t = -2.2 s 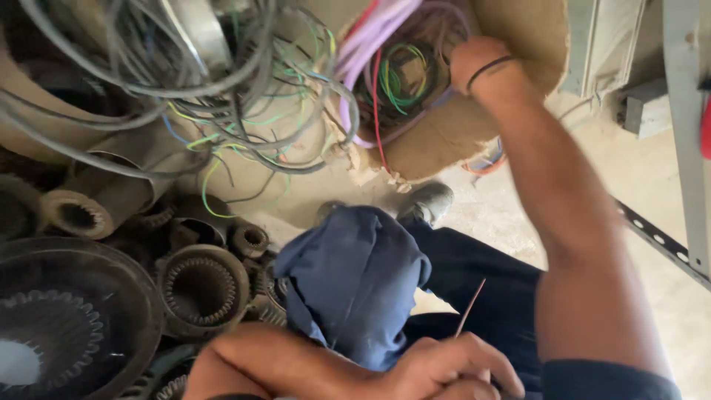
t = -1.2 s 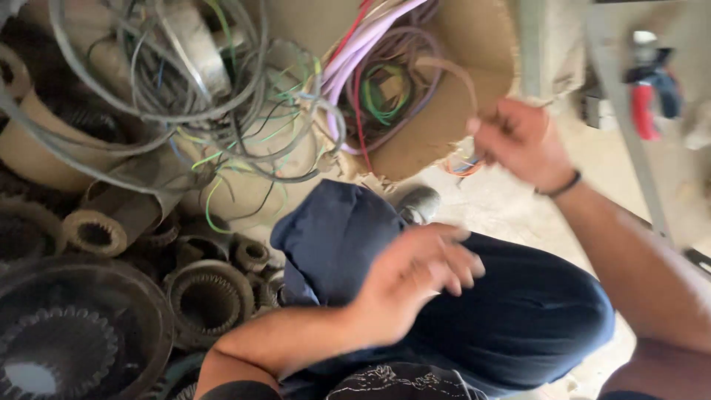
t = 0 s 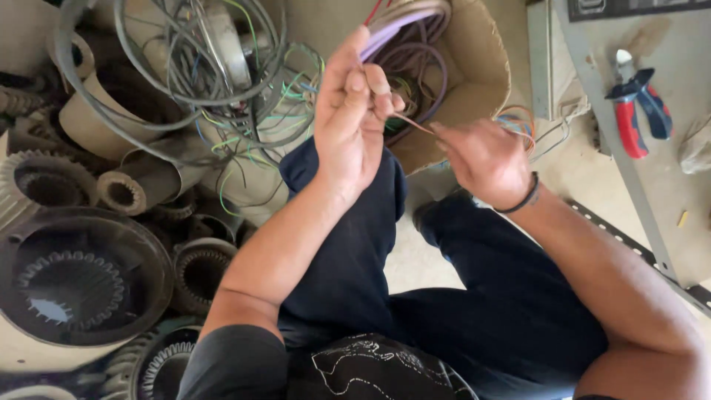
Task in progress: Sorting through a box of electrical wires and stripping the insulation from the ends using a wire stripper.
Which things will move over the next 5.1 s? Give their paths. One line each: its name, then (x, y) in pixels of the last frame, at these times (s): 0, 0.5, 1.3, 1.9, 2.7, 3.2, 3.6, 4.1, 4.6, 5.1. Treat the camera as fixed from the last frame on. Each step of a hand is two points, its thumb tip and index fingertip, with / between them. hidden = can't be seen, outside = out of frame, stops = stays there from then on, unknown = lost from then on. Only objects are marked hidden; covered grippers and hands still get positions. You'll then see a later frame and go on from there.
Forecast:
thin brown wire pieces: (409, 121) (412, 121) (348, 131) (413, 128) (420, 222) (412, 214) (415, 270) (375, 232) (371, 242) (391, 194)
left hand: (360, 83)/(360, 35) (375, 94)/(383, 47) (429, 158)/(451, 175) (400, 112)/(419, 99) (417, 334)/(410, 316) (426, 315)/(421, 304) (411, 355)/(410, 349) (378, 313)/(394, 310) (375, 319)/(385, 315) (368, 255)/(372, 233)
right hand: (448, 143)/(436, 127) (432, 135)/(441, 136) (438, 134)/(441, 132) (413, 152)/(416, 120) (467, 171)/(471, 168) (456, 172)/(439, 189) (418, 96)/(428, 93) (409, 71)/(416, 71) (407, 78)/(416, 79) (416, 100)/(417, 99)

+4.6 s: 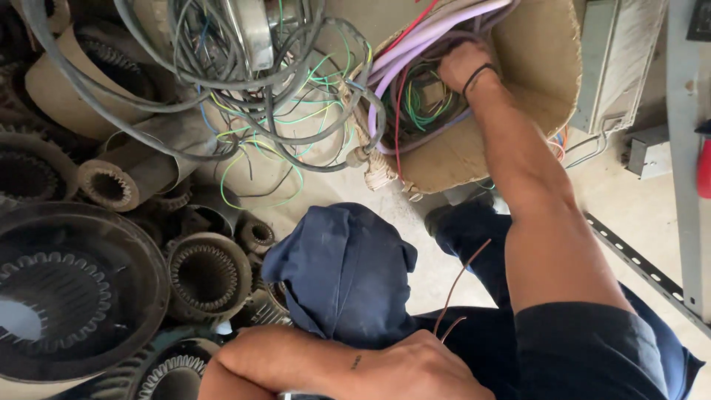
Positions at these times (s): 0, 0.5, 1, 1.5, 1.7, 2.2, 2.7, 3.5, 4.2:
thin brown wire pieces: (448, 306) (484, 256) (523, 202) (485, 202) (482, 201) (446, 267) (439, 226) (434, 298) (434, 287)
left hand: outside (462, 338)/(468, 311) (519, 239)/(523, 215) (464, 179)/(488, 194) (468, 195)/(471, 229) (442, 205)/(457, 224) (484, 341)/(443, 319) outside/(433, 398) outside/(429, 385)
right hand: (450, 64)/(458, 66) (509, 128)/(508, 124) (502, 235)/(512, 229) (509, 215)/(501, 213) (510, 200)/(505, 194) (464, 298)/(454, 288) (463, 264)/(444, 251) (410, 140)/(431, 112) unknown

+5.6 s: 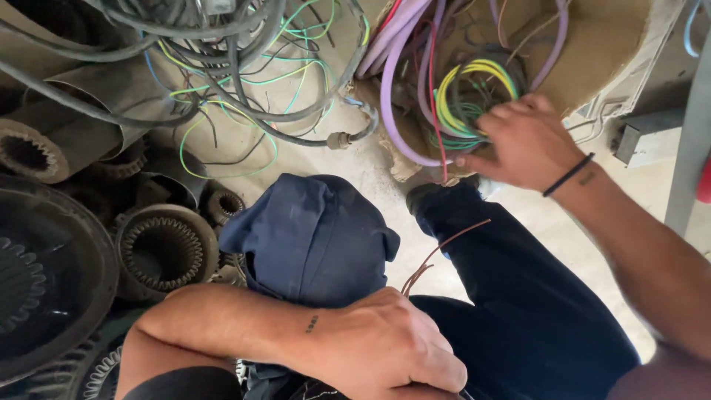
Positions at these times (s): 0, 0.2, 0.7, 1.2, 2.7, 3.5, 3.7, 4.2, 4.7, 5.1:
cardboard box of cables: (500, 72) (492, 88) (469, 103) (484, 107) stops
thin brown wire pieces: (424, 264) (427, 272) (431, 274) (424, 262) (462, 225) (531, 221) (533, 211) (464, 243) (437, 229) (424, 226)
short blue wire: hidden hidden hidden hidden (535, 132) (602, 243) (599, 256) (549, 383) (533, 351) (526, 321)
green and yellow wire coil: (475, 98) (443, 149) (420, 160) (434, 134) stops
left hand: (439, 397)/(426, 386) (429, 395)/(425, 388) (434, 397)/(431, 391) (469, 393)/(418, 370) (463, 309)/(457, 312) (494, 261)/(516, 262) (485, 274)/(507, 267) (487, 368)/(498, 357) (473, 352)/(478, 343) (472, 327)/(483, 319)
right hand: (463, 166)/(488, 141) (429, 196)/(453, 178) (414, 203)/(431, 187) (450, 111)/(459, 100) (537, 163)/(533, 155) outside outside (589, 112)/(579, 109) (427, 69)/(420, 61) (468, 62)/(460, 61)

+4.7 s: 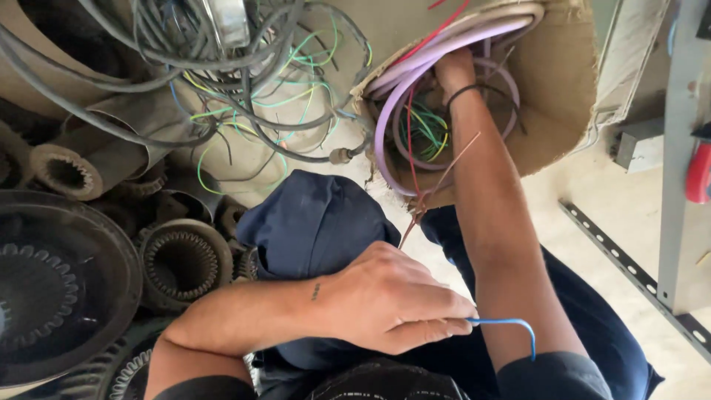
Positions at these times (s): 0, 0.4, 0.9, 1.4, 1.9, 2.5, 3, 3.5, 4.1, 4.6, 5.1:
thin brown wire pieces: (420, 209) (407, 207) (485, 184) (509, 170) (453, 199) (445, 284) (432, 266) (428, 274) (431, 247) (491, 205) (483, 225)
short blue wire: (515, 322) (507, 292) (583, 303) (536, 295) (486, 244) (449, 274) (424, 294) (430, 308) (491, 271) (488, 233) (494, 255)
blue wire with bare copper tip: hidden hidden (571, 179) (513, 231) (513, 256) hidden hidden hidden hidden (497, 146) (547, 151)
left hand: (458, 326)/(462, 317) (456, 301)/(466, 294) (498, 237)/(506, 250) (492, 226)/(512, 223) (520, 296)/(535, 282) outside/(448, 386) outside/(438, 373) (439, 386)/(441, 383) (453, 327)/(480, 317) (489, 267)/(510, 253) (497, 283)/(518, 277)
right hand: (420, 67)/(413, 60) (458, 57)/(450, 57) (587, 228)/(571, 221) (521, 259)/(523, 251) (519, 242)/(522, 239) (559, 248)/(573, 225) (476, 99)/(480, 93) (457, 77)/(462, 79) (448, 105)/(460, 97) (497, 258)/(502, 246) (515, 254)/(507, 249)

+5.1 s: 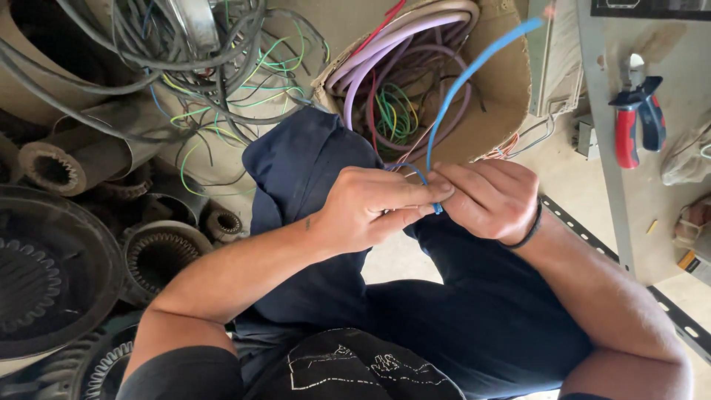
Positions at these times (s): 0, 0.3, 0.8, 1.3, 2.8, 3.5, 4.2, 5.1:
cardboard box of cables: (428, 83) (428, 83) (428, 83) (428, 83) (397, 154) (351, 177) stops
thin brown wire pieces: (409, 153) (402, 200) (397, 235) (393, 267) (281, 333) (327, 388) (302, 342) (260, 318)
short blue wire: (422, 180) (435, 260) (429, 304) hidden hidden hidden (312, 390) (275, 339)
blue wire with bare copper tip: (458, 87) (452, 176) hidden hidden hidden hidden hidden (336, 212)
green and yellow wire coil: (396, 111) (396, 111) (396, 111) (396, 111) (396, 111) (396, 148) (371, 165) (371, 165)
left hand: (430, 207)/(444, 195) (433, 263)/(447, 255) (414, 306)/(413, 308) (401, 324)/(399, 326) outside/(351, 399) outside (315, 399)/(324, 378) (281, 355)/(291, 341)
right hand: (446, 184)/(444, 186) (495, 190)/(502, 185) (444, 143)/(447, 114) (392, 84)/(396, 63) (402, 196)/(398, 193) (428, 134)/(424, 125) (381, 116)/(383, 112) (359, 266)/(356, 255)

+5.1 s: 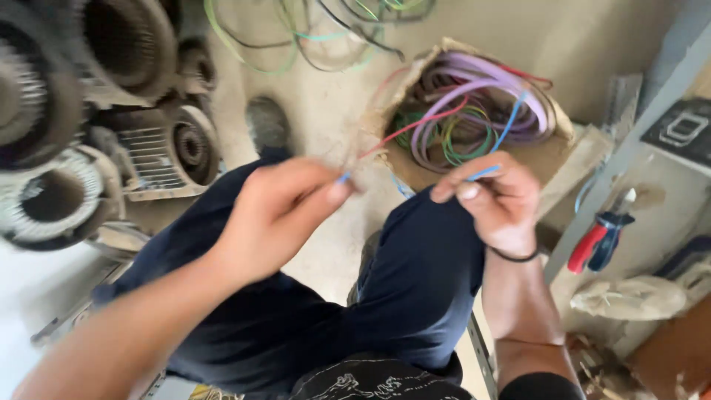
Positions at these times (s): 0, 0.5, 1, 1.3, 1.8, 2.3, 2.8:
thin brown wire pieces: (355, 144) (358, 90) (383, 86) (398, 92) (445, 165) (411, 177) (431, 136)
short blue wire: (344, 178) (370, 125) (362, 126) (342, 137) (309, 150) (420, 174) (437, 135)
blue wire with bare copper tip: (505, 131) (387, 109) (442, 120) (507, 185) (473, 167) (452, 159) (471, 110)
left hand: (342, 197)/(354, 194) (388, 202)/(400, 176) (384, 249)/(407, 224) (377, 257)/(401, 229) (381, 266)/(406, 244) (385, 189)/(396, 145) (398, 197)/(401, 199)
right hand: (459, 191)/(458, 180) (375, 179)/(384, 179) (394, 201)/(379, 191) (386, 204)/(382, 199) (386, 224)/(382, 207) (423, 173)/(403, 164) (473, 108)/(458, 116)

